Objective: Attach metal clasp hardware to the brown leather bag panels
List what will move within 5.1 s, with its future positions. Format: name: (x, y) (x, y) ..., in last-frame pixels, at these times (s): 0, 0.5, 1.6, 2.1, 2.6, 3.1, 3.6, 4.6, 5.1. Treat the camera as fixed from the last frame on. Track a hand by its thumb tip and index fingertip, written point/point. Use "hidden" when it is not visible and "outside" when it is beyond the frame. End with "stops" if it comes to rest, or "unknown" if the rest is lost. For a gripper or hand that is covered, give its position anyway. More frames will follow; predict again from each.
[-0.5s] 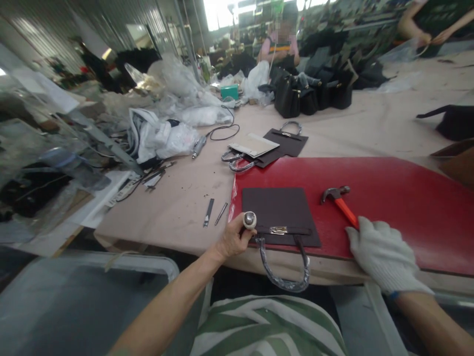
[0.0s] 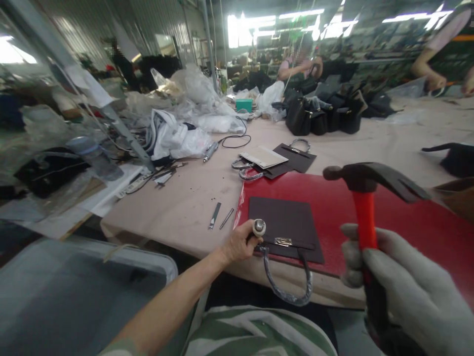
brown leather bag panel with handle: (284, 227) (284, 227) (275, 232) (275, 236) (275, 236) (269, 239) (269, 237) (271, 235) (266, 231)
white-wrapped pronged punch: (258, 229) (258, 229) (257, 212) (282, 226) (287, 224) (282, 227) (281, 227) (290, 230) (297, 241)
left hand: (259, 238)/(261, 234) (259, 238)/(260, 235) (261, 220)/(259, 219) (284, 233)/(279, 237) (289, 234)/(288, 236) (284, 237)/(284, 240) (286, 238)/(284, 240) (291, 244)/(291, 240) (292, 253)/(293, 250)

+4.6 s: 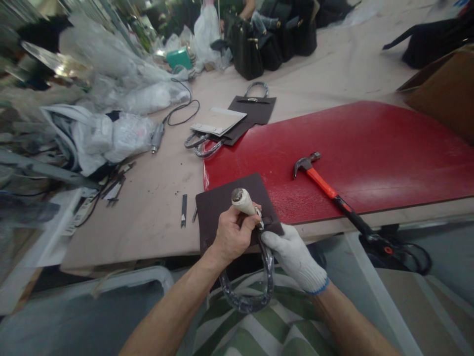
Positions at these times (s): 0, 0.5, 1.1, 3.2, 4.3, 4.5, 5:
white-wrapped pronged punch: (246, 205) (261, 210) (264, 212) (193, 195) (157, 211) stops
red and black claw hammer: (334, 198) (334, 198) (335, 196) (310, 191) stops
left hand: (259, 214)/(259, 209) (266, 219)/(267, 216) (267, 221)/(267, 216) (195, 189)/(204, 197) (207, 243)/(220, 241) (201, 244)/(215, 246) (210, 236)/(212, 221)
right hand: (261, 233)/(266, 238) (261, 227)/(265, 240) (333, 201)/(345, 192) (269, 224)/(261, 206) (271, 221)/(256, 223) (271, 222)/(259, 227) (256, 235)/(253, 213)

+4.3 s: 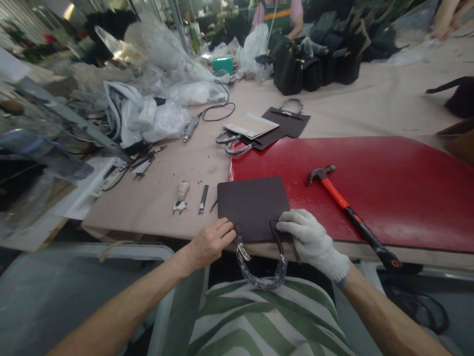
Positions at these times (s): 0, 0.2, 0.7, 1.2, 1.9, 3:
brown leather bag panel with handle: (254, 209) (253, 209) (253, 208) (271, 203) stops
flat dark metal chisel punch: (203, 199) (203, 199) (203, 199) (203, 199) (203, 199) (255, 202)
left hand: (225, 234)/(236, 236) (220, 234)/(233, 239) (229, 228)/(233, 215) (255, 222)/(257, 208) (192, 193)/(191, 195) (265, 204)/(255, 199)
right hand: (291, 229)/(275, 227) (292, 230)/(277, 232) (274, 239)/(274, 217) (282, 230)/(290, 208) (279, 220)/(287, 204) (279, 227)/(288, 207)

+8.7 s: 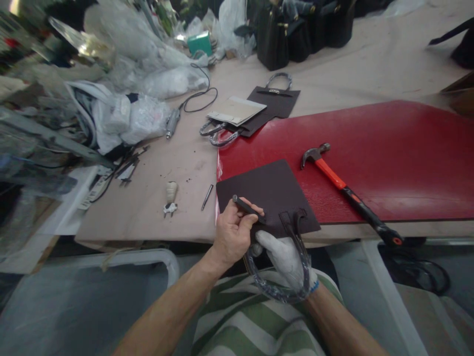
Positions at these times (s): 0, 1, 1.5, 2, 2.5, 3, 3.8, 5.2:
red and black claw hammer: (344, 188) (344, 188) (361, 185) (391, 194) (396, 229) (288, 187) (288, 185) (324, 194)
flat dark metal chisel punch: (248, 209) (250, 193) (256, 198) (258, 196) (258, 195) (255, 199) (238, 197) (246, 198)
left hand: (256, 213)/(250, 207) (253, 200)/(253, 196) (256, 203)/(259, 200) (258, 204)/(261, 200) (258, 204)/(261, 199) (259, 204)/(261, 198) (242, 200)/(244, 197) (248, 204)/(251, 201)

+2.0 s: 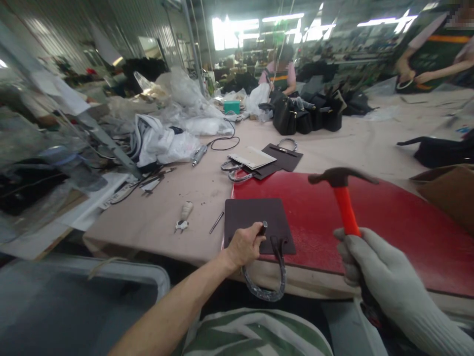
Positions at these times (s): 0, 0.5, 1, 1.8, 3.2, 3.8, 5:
red and black claw hammer: (354, 240) (348, 252) (289, 226) (289, 225) (316, 235) (308, 236) hidden
flat dark metal chisel punch: (263, 229) (263, 228) (263, 230) (252, 222) (257, 229) (254, 226) (255, 231)
left hand: (261, 237)/(265, 234) (262, 237)/(265, 233) (263, 237)/(265, 232) (249, 230)/(250, 229) (254, 235)/(257, 233) (252, 235)/(256, 233) (259, 237)/(259, 236)
right hand: (345, 237)/(341, 245) (330, 253)/(334, 257) (281, 228)/(286, 234) (277, 232)/(284, 235) (303, 229)/(302, 237) (299, 237)/(306, 253) unknown

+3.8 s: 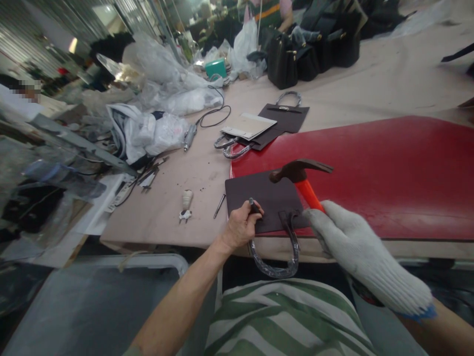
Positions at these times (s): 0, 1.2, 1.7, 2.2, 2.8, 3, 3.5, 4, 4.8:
red and black claw hammer: (320, 213) hidden hidden (308, 203) stops
flat dark metal chisel punch: (255, 207) (261, 213) (229, 201) (204, 192) (205, 189) (203, 193) stops
thin round metal punch: (219, 206) (219, 206) (219, 206) (219, 206) (219, 206) (222, 201) (218, 191) (258, 202) (260, 206)

